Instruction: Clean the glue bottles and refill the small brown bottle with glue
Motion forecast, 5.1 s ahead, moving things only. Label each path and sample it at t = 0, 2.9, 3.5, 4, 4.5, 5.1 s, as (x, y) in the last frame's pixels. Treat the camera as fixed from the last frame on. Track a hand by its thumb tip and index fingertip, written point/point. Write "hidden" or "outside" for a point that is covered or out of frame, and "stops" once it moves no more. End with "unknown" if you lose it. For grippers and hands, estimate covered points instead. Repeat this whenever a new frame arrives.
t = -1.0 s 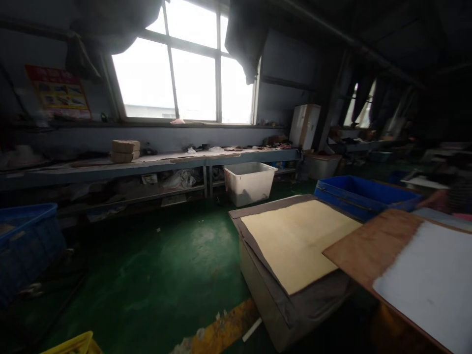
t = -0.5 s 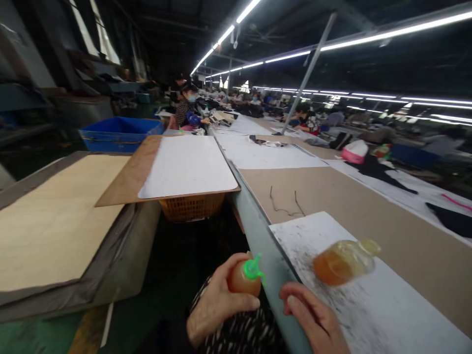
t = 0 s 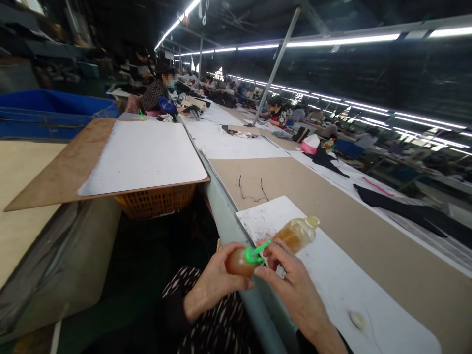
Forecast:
small brown glue squeeze bottle with green nozzle: (243, 262) hidden hidden (83, 293) (111, 281) (122, 271)

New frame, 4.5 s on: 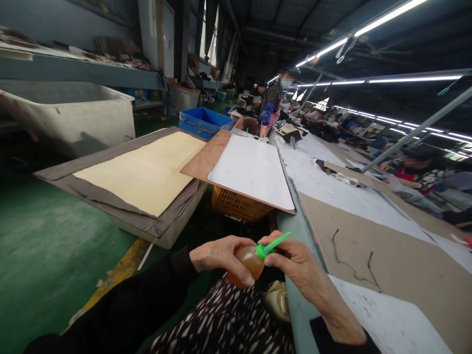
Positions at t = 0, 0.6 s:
left hand: (255, 288)/(263, 263) (258, 275)/(267, 264)
right hand: (264, 254)/(257, 248) (273, 249)/(265, 246)

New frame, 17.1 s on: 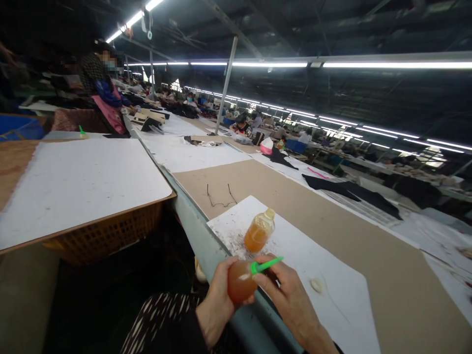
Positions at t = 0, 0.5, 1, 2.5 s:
small brown glue squeeze bottle with green nozzle: (243, 279) (244, 270) (251, 282) (277, 295)
left hand: (237, 257)/(244, 265) (237, 249)/(240, 253) unknown
right hand: (256, 273)/(252, 268) (259, 267)/(258, 259) (267, 279)/(264, 266) (294, 296)/(289, 288)

